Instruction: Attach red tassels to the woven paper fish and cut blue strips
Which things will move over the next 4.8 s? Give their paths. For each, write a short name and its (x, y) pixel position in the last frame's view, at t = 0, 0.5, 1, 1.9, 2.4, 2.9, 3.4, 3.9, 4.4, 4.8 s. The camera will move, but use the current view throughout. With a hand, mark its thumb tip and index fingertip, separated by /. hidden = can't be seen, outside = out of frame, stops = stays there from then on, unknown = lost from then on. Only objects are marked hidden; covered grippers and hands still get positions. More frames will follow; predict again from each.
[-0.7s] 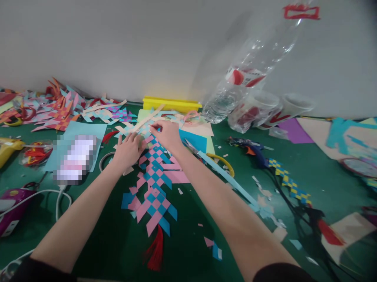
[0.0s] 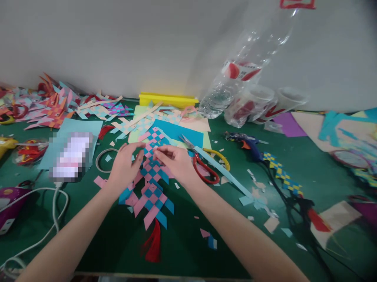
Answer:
small red string loop: (155, 151) (155, 170) (158, 172) (155, 173) stops
left hand: (142, 151)/(146, 146) (151, 171)/(153, 171) (153, 173)/(158, 171) (151, 172)/(157, 164) (152, 172)/(153, 172) (154, 176)/(156, 175) stops
right hand: (155, 152)/(153, 153) (155, 173)/(152, 176) (158, 175)/(157, 181) (159, 176)/(156, 178) (156, 179)/(155, 181) (159, 175)/(157, 176) (158, 176)/(155, 176) (158, 177)/(155, 181) stops

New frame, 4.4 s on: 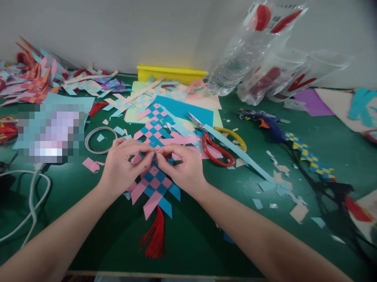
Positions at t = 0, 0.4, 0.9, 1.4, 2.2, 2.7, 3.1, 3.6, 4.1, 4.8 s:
left hand: (152, 153)/(155, 156) (152, 152)/(155, 154) (153, 153)/(155, 154) (153, 152)/(155, 154) (151, 154)/(154, 155) (153, 156)/(155, 160) (149, 153)/(152, 157) (151, 154)/(152, 159) (153, 157)/(152, 163) (154, 155)/(154, 159)

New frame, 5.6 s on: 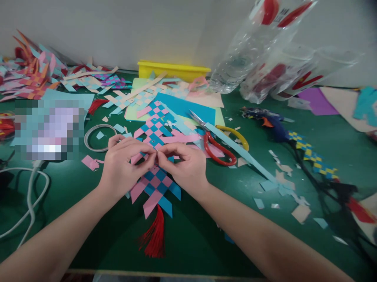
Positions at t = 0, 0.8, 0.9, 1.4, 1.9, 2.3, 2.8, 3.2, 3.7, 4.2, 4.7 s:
left hand: (153, 153)/(154, 157) (150, 152)/(152, 155) (150, 153)/(153, 155) (151, 154)/(154, 157) (150, 147)/(152, 152) (154, 148)/(155, 151) (151, 146)/(151, 149) (147, 143)/(148, 148) (150, 149)/(153, 151) (152, 149)/(153, 153) (149, 147)/(149, 152)
right hand: (159, 154)/(157, 155) (156, 152)/(154, 153) (157, 151)/(154, 153) (156, 151)/(154, 154) (160, 148)/(158, 151) (160, 149)/(158, 151) (157, 148)/(157, 147) (159, 151)/(157, 147) (158, 152)/(156, 149) stops

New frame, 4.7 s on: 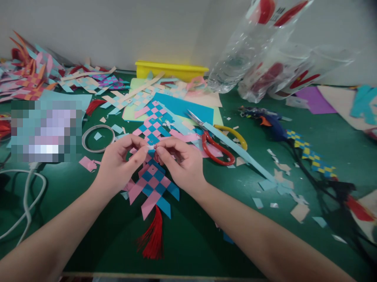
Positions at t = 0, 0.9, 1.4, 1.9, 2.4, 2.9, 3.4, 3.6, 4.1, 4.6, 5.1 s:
small red string loop: (154, 148) (158, 147) (157, 149) (152, 149) (151, 149) (151, 148) (151, 150) (151, 150) (145, 146) (151, 145) (159, 137)
left hand: (146, 148)/(147, 152) (138, 141)/(139, 145) (121, 135)/(119, 142) (137, 143)/(145, 140) (148, 150)/(148, 149) (147, 150)/(151, 149) (149, 151)/(149, 153) (148, 149)/(147, 154) (143, 141)/(143, 146) (143, 142)/(143, 143) (138, 138)/(142, 136)
right hand: (158, 149)/(155, 151) (162, 148)/(159, 150) (160, 149)/(157, 151) (155, 150)/(152, 151) (152, 151)/(149, 151) (152, 152)/(150, 150) (151, 152)/(149, 152) (151, 152)/(148, 151) (149, 154)/(149, 154) (164, 144)/(158, 149) (167, 132)/(164, 139)

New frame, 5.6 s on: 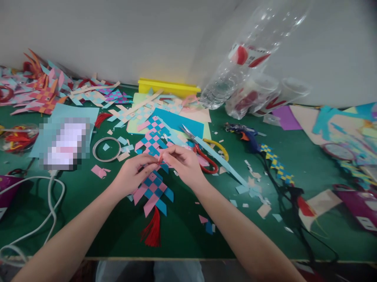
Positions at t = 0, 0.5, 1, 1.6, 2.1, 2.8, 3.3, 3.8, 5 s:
small red string loop: (160, 158) (157, 157) (157, 150) (168, 108) (162, 107) (158, 108) stops
left hand: (158, 165)/(162, 167) (158, 161)/(160, 166) (156, 150)/(158, 154) (154, 118)/(153, 111) (153, 122)/(154, 112) (162, 122)/(159, 110) (162, 120)/(160, 110) stops
right hand: (163, 155)/(163, 160) (158, 159)/(157, 157) (160, 147)/(156, 148) (167, 105)/(167, 112) (160, 104)/(162, 108) (159, 107)/(161, 112) (158, 111)/(160, 116) (159, 110)/(160, 114) (161, 116)/(159, 114)

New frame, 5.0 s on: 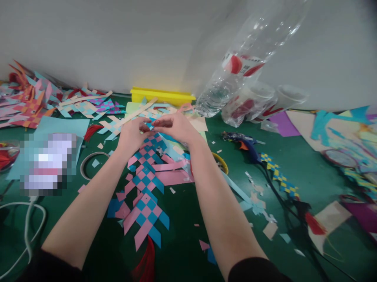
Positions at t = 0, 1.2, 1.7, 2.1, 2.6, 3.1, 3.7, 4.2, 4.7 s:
pink and blue woven paper fish with red tassel: (145, 180) (145, 180) (145, 180) (144, 180) (145, 179) (145, 179) (145, 170) (118, 129) (111, 122)
small red string loop: (151, 123) hidden hidden hidden hidden hidden hidden (76, 60) (63, 67)
left hand: (153, 133)/(153, 123) (151, 132)/(156, 127) (151, 133)/(157, 132) (152, 132)/(155, 130) (151, 127)/(149, 121) (146, 121)/(148, 124) (145, 126)/(142, 126) (92, 86)/(88, 87) (74, 86)/(74, 87)
right hand: (153, 130)/(151, 128) (162, 123)/(155, 121) (163, 125)/(156, 125) (164, 126)/(157, 127) (155, 133)/(154, 134) (155, 133)/(154, 134) (159, 112)/(156, 117) (155, 133)/(154, 129) (147, 147)/(150, 148)

